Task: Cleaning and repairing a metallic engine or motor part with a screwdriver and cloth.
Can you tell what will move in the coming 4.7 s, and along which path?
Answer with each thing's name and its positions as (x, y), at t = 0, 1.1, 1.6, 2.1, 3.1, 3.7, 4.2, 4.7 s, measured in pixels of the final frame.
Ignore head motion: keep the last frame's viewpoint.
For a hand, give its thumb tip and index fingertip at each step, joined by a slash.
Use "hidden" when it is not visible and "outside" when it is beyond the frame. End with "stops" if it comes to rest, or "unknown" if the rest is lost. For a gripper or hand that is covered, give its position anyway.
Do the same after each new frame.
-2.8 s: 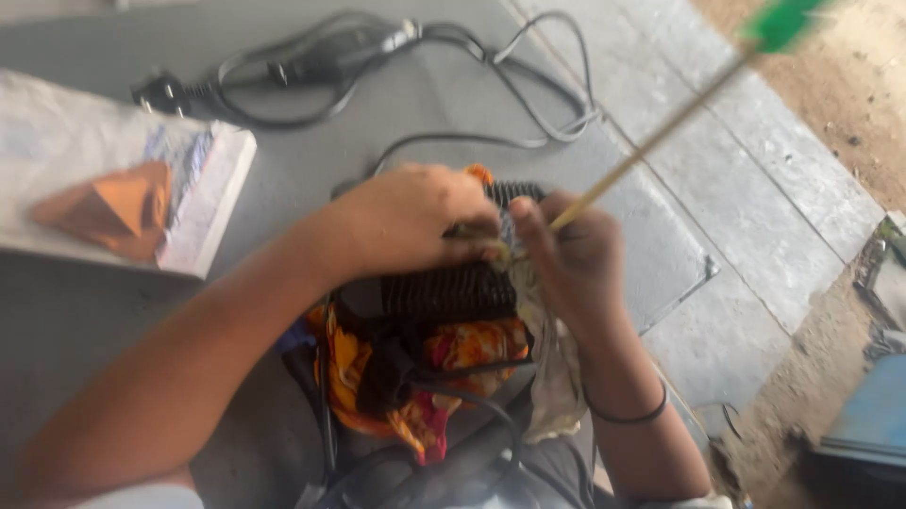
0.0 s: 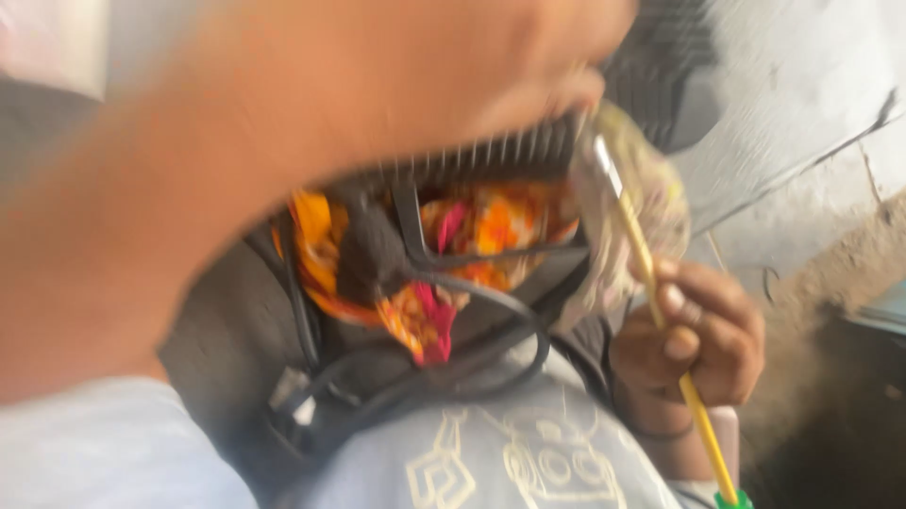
green-handled screwdriver with yellow shaft: (689, 393) (711, 408) (677, 384) (677, 396) (685, 352) (628, 244) outside outside
dirty beige cloth rag: (630, 212) (731, 232) (701, 264) (675, 285) (621, 264) (635, 281) (659, 308) (665, 345)
left hand: (581, 100)/(549, 45) (656, 157)/(669, 106) (642, 163)/(651, 114) (619, 172)/(637, 117) (616, 158)/(632, 112) (628, 137)/(642, 111) (624, 149)/(617, 122) (622, 138)/(619, 115)
right hand: (689, 327)/(683, 295) (679, 280)/(673, 276) (684, 277)/(678, 281) (650, 288)/(645, 287) (672, 229)/(652, 220) (608, 298)/(616, 254) outside/(894, 82) unknown

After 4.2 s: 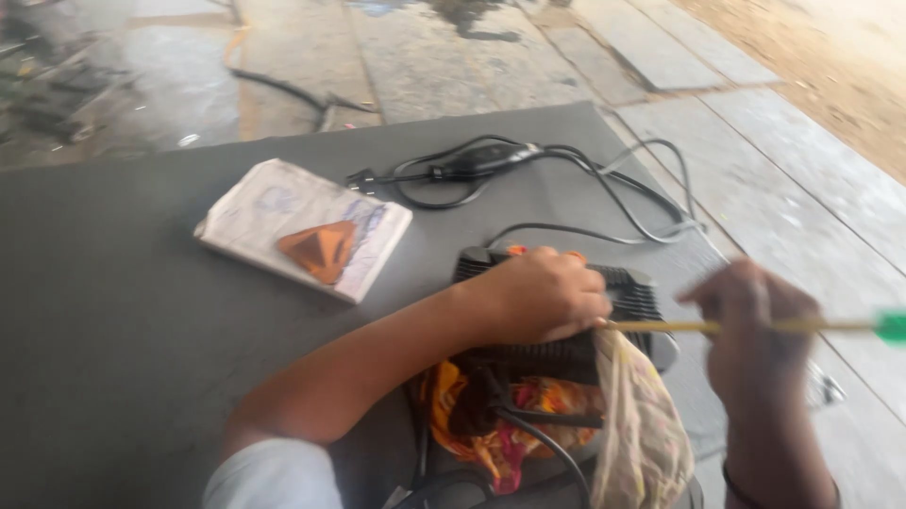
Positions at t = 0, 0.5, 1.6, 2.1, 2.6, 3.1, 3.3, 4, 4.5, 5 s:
green-handled screwdriver with yellow shaft: (800, 327) (810, 302) hidden (766, 377) (785, 438) (761, 418) (764, 475) (752, 473) (821, 440) (810, 402)
dirty beige cloth rag: (637, 424) (638, 439) (644, 435) (607, 427) (605, 386) (598, 395) (600, 387) stops
left hand: (594, 330)/(588, 318) (586, 320)/(584, 311) (586, 309)/(594, 301) (585, 311)/(579, 300) (581, 301)/(574, 291) (586, 305)/(572, 290) (585, 303)/(571, 291) (586, 307)/(576, 297) (587, 305)/(576, 293) (593, 309)/(579, 296)
right hand: (738, 263)/(700, 300) (710, 241)/(681, 282) (673, 249)/(638, 269) (715, 307)/(671, 354) (735, 356)/(691, 402) (728, 350)/(678, 378) (722, 384)/(676, 415) (704, 376)/(662, 409) (769, 353)/(704, 386) (778, 346)/(719, 380)

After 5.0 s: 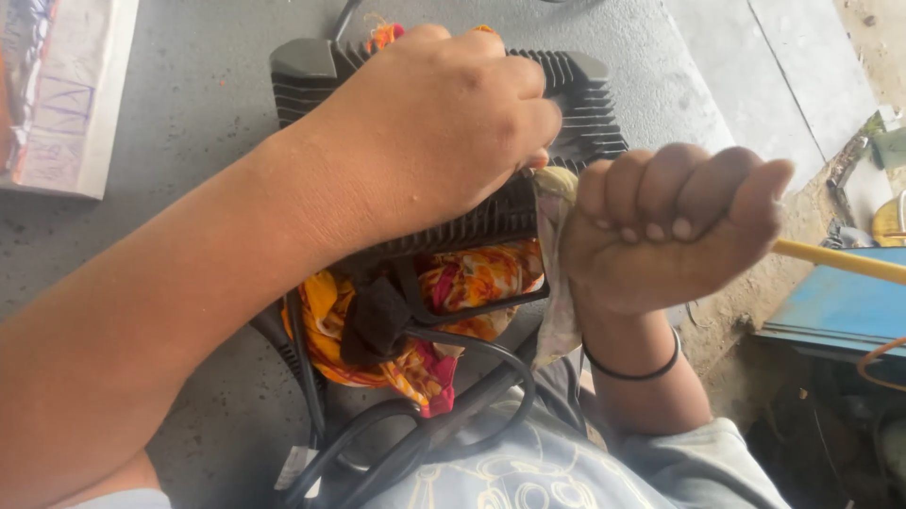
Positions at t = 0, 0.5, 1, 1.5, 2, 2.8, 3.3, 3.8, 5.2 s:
green-handled screwdriver with yellow shaft: (821, 256) (812, 323) (823, 303) (858, 341) (888, 373) (672, 237) hidden hidden (643, 319)
dirty beige cloth rag: (555, 269) (550, 271) (552, 262) (555, 252) (573, 272) (569, 303) (563, 324) (564, 324) (550, 207)
left hand: (538, 153)/(516, 133) (522, 146)/(512, 136) (524, 142)/(514, 128) (534, 144)/(517, 123) (523, 157)/(509, 143) (527, 392)/(522, 385) (533, 356)/(532, 364) (557, 357)/(555, 359) (511, 80)/(499, 61)
right hand: (787, 182)/(701, 235) (771, 210)/(681, 256) (776, 194)/(682, 254) (773, 158)/(675, 232) (899, 295)/(799, 313) (775, 289)/(728, 282) unknown

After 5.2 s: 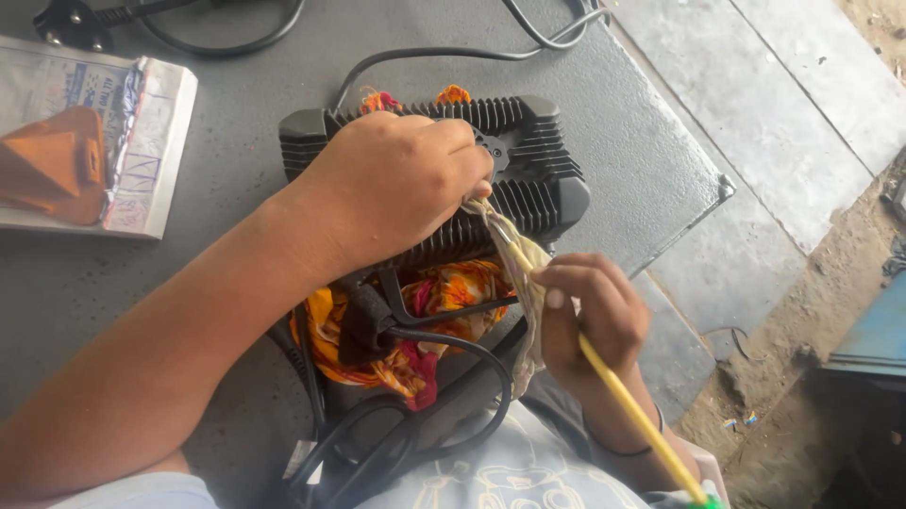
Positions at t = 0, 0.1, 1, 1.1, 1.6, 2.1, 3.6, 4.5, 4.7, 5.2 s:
green-handled screwdriver with yellow shaft: (623, 400) (620, 408) (719, 407) (736, 392) (750, 26) (754, 36) (561, 222) (839, 265) (823, 263) (795, 267)
dirty beige cloth rag: (527, 297) (523, 298) (571, 354) (577, 350) (563, 322) (560, 343) (542, 280) (559, 292) (563, 283) (564, 321)
left hand: (483, 190)/(471, 175) (484, 189)/(470, 176) (475, 226)/(500, 206) (479, 224)/(500, 204) (504, 236)/(507, 190) (498, 227)/(490, 215) (514, 247)/(507, 217) (512, 196)/(511, 179) (524, 200)/(515, 189) (522, 203)/(510, 187)
right hand: (560, 282)/(547, 278) (556, 284)/(544, 281) (562, 269)/(558, 258) (560, 254)/(570, 250) (549, 102)/(535, 155) (553, 183)/(623, 39) (697, 206)/(655, 235) (762, 274)/(635, 248) (744, 265)/(619, 251) (716, 266)/(597, 249)

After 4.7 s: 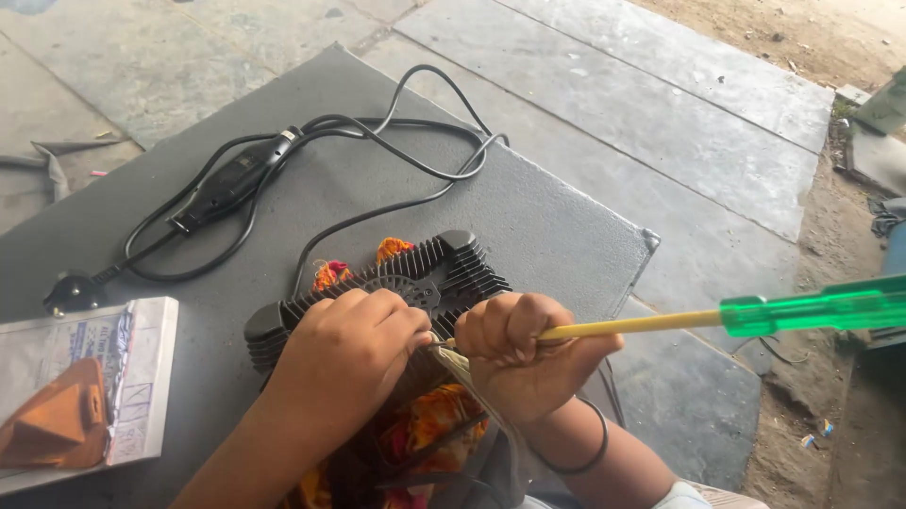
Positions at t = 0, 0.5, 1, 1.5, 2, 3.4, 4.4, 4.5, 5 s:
green-handled screwdriver with yellow shaft: (694, 320) (665, 334) (670, 304) (605, 239) (573, 154) (688, 317) (558, 243) (586, 243) (595, 250)
dirty beige cloth rag: (484, 403) (493, 442) (476, 433) (485, 447) (480, 423) (467, 399) (506, 426) (517, 425) (507, 418)
left hand: (426, 339)/(417, 331) (425, 342)/(412, 330) (411, 341)/(404, 325) (408, 342)/(400, 332) (415, 343)/(402, 327) (424, 362)/(419, 345) (430, 360)/(413, 350) (437, 362)/(419, 354) (432, 365)/(423, 354)
right hand: (630, 340)/(529, 353) (599, 353)/(508, 358) (592, 326)/(502, 346) (557, 295)/(478, 326) (554, 229)/(485, 297) (624, 342)/(535, 360) (469, 314)/(469, 342) (485, 307)/(481, 345) (500, 314)/(478, 348)

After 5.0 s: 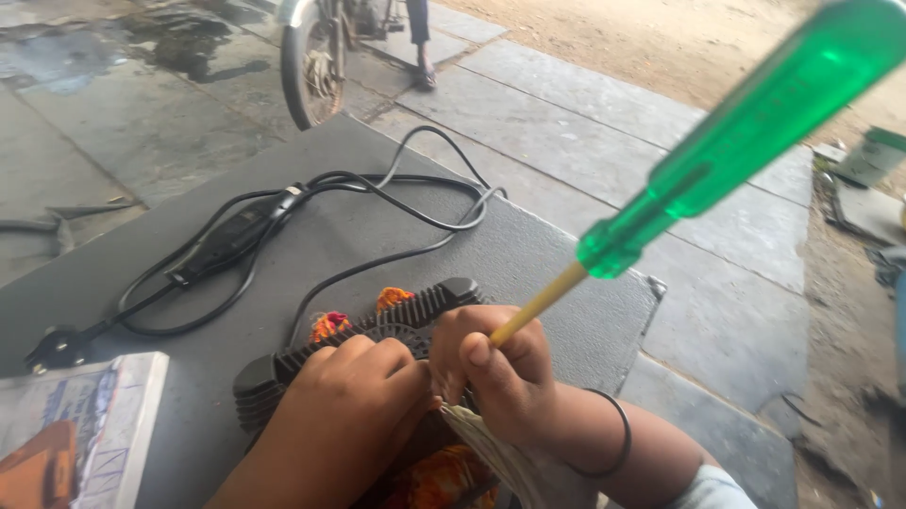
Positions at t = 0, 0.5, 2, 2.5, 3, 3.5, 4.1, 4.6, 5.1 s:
green-handled screwdriver with yellow shaft: (573, 274) (560, 209) (498, 176) (501, 173) (527, 183) (534, 186) (525, 189) (602, 282) (672, 169)
dirty beige cloth rag: (503, 460) (486, 452) (501, 461) (505, 459) (499, 467) (500, 475) (500, 469) (511, 481) (526, 493)
left hand: (422, 405)/(413, 393) (426, 405)/(414, 386) (420, 409)/(406, 393) (420, 410)/(409, 375) (417, 411)/(407, 366) (414, 411)/(405, 369) (415, 416)/(406, 368) (409, 417)/(400, 378) (415, 409)/(401, 374)
right hand: (480, 342)/(465, 382) (493, 288)/(460, 344) (435, 299)/(413, 301) (466, 301)/(476, 226) (475, 289)/(478, 222) (548, 271)/(507, 170) (520, 383)/(600, 212) (475, 324)/(673, 253) (641, 182)/(721, 152)

